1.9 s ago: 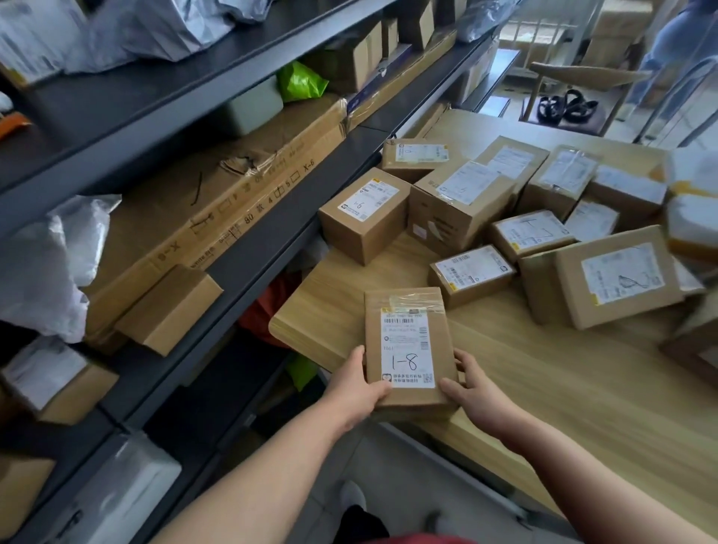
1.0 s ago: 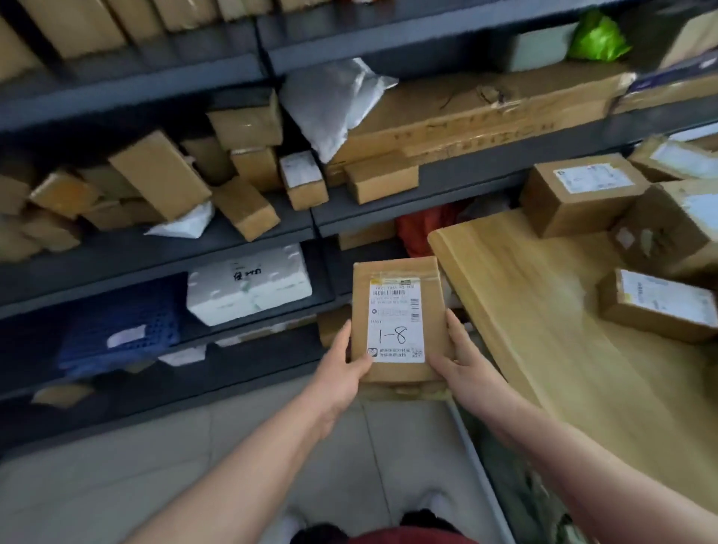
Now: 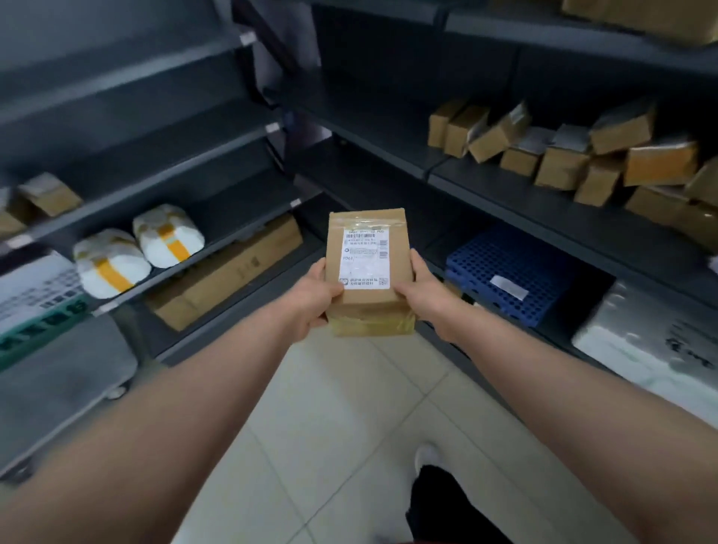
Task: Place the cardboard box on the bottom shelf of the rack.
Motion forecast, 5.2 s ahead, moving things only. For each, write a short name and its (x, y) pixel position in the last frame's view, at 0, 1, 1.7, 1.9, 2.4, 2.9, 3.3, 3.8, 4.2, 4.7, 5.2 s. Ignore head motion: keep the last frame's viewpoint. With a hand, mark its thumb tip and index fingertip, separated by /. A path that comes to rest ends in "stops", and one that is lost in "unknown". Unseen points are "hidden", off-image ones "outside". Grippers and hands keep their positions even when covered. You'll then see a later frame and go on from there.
cardboard box marked 1-8: (369, 269) (224, 203) (215, 201) (214, 200) (211, 202) (207, 198) (205, 202) (205, 202) hidden hidden hidden
left hand: (340, 286)/(338, 258) (213, 226)/(214, 213) (207, 216)/(199, 213) (209, 216)/(203, 210) (209, 223)/(198, 210) (203, 222)/(197, 204) (206, 213)/(213, 211) (289, 203)/(300, 203) (406, 253)/(417, 254) (677, 514)/(707, 521) outside
right hand: (394, 280)/(409, 242) (240, 201)/(240, 188) (232, 205)/(232, 196) (230, 204)/(231, 194) (227, 209)/(222, 200) (230, 208)/(228, 203) (240, 207)/(241, 207) (320, 216)/(328, 214) (432, 289)/(449, 286) outside outside

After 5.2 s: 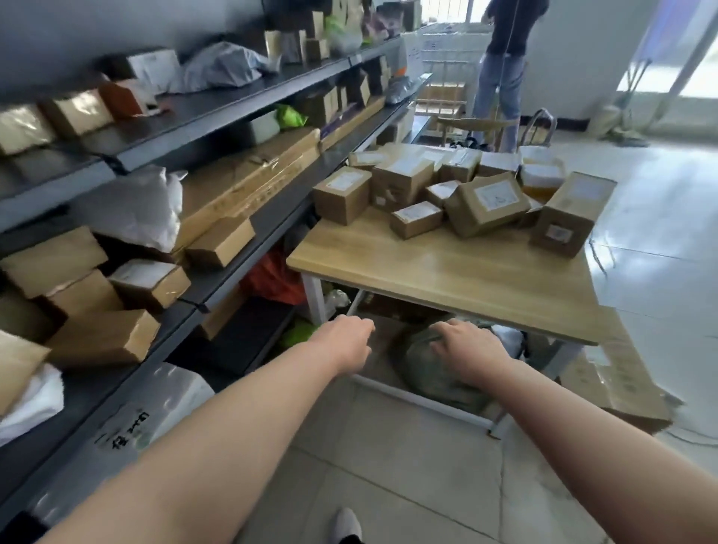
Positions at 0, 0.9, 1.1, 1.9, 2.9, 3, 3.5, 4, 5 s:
cardboard box with a large scribbled 8: (488, 204) (488, 204) (488, 204) (475, 221) (471, 232) (465, 237) (436, 277) (344, 276) outside
left hand: (369, 342)/(371, 325) (446, 221)/(447, 209) (465, 200)/(463, 183) (471, 219)/(455, 211) (464, 233)/(447, 214) (459, 238)/(441, 218) (425, 283)/(407, 259) (341, 289)/(307, 267) outside
right hand: (429, 337)/(427, 323) (496, 228)/(500, 226) (502, 220)/(506, 218) (502, 220)/(502, 226) (483, 232)/(495, 215) (477, 236)/(489, 219) (449, 282)/(470, 258) (365, 281)/(371, 242) outside

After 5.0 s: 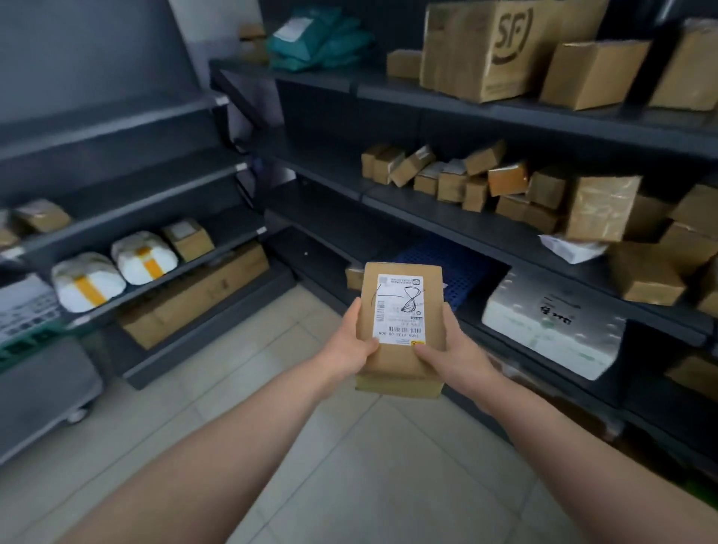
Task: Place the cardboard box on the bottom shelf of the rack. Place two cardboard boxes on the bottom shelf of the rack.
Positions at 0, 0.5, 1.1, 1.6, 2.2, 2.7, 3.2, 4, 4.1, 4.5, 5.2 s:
cardboard box with a large scribbled 8: (401, 325) (241, 304) (222, 241) (224, 218) (235, 215) (220, 217) (219, 216) (217, 217) (217, 217) (217, 217) hidden
left hand: (377, 338)/(358, 296) (223, 320)/(208, 291) (210, 252)/(191, 240) (216, 225)/(205, 217) (229, 220)/(221, 216) (223, 227)/(218, 221) (216, 226)/(211, 213) (227, 215)/(229, 215) (233, 215)/(235, 215) (285, 226)/(291, 227) (514, 334)/(523, 335)
right hand: (413, 342)/(441, 296) (257, 311)/(271, 275) (233, 244)/(241, 220) (234, 219)/(235, 203) (242, 217)/(243, 205) (232, 224)/(227, 217) (232, 220)/(225, 211) (254, 215)/(257, 215) (258, 214)/(262, 214) (311, 239)/(320, 237) (544, 374)/(559, 380)

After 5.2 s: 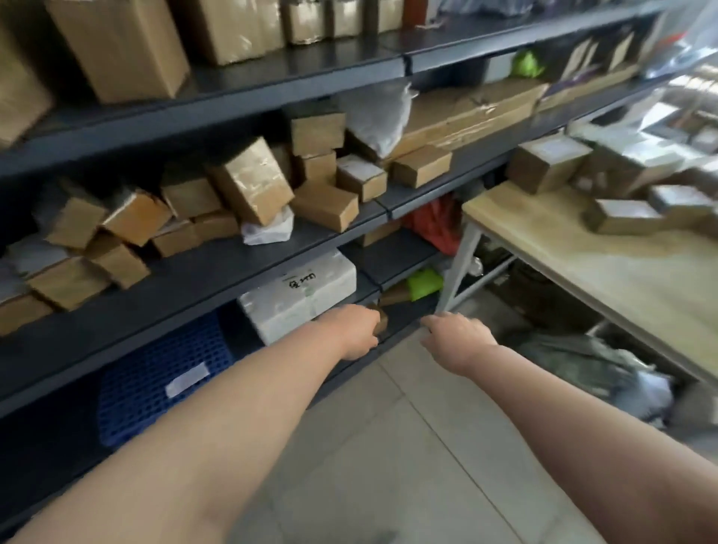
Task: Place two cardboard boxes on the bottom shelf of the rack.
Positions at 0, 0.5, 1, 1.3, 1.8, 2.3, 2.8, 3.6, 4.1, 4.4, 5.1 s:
long cardboard box with printed barcode: hidden outside outside outside outside outside outside outside outside outside (707, 313)
left hand: (375, 336)/(372, 327) (521, 256)/(525, 245) (646, 270)/(658, 259) outside outside outside outside outside outside/(716, 276) outside/(717, 270) (714, 299)/(694, 271)
right hand: (423, 334)/(422, 323) (572, 282)/(577, 276) (707, 303)/(717, 299) outside outside outside outside outside outside outside outside

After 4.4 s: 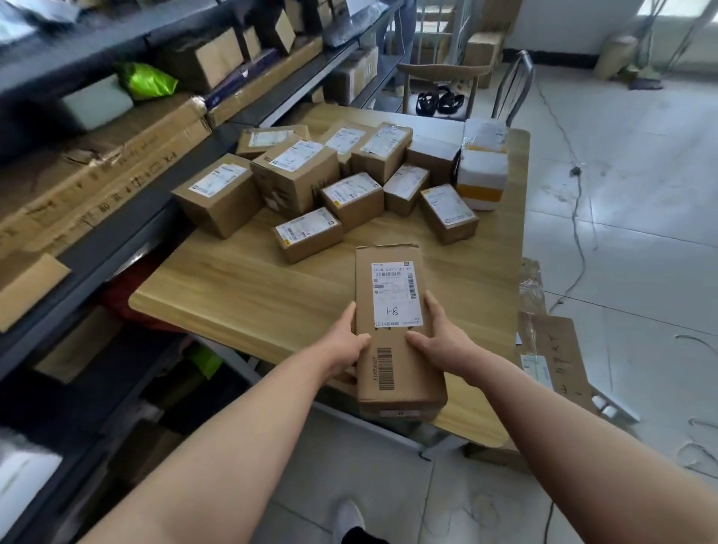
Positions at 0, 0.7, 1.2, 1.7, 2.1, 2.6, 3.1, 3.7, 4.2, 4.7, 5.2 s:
long cardboard box with printed barcode: (396, 329) (381, 334) (224, 444) outside hidden hidden hidden hidden hidden hidden hidden
left hand: (368, 334)/(356, 297) (351, 344)/(334, 311) (194, 502)/(134, 481) unknown
right hand: (406, 333)/(427, 289) (400, 342)/(412, 293) (249, 447)/(216, 386) outside unknown

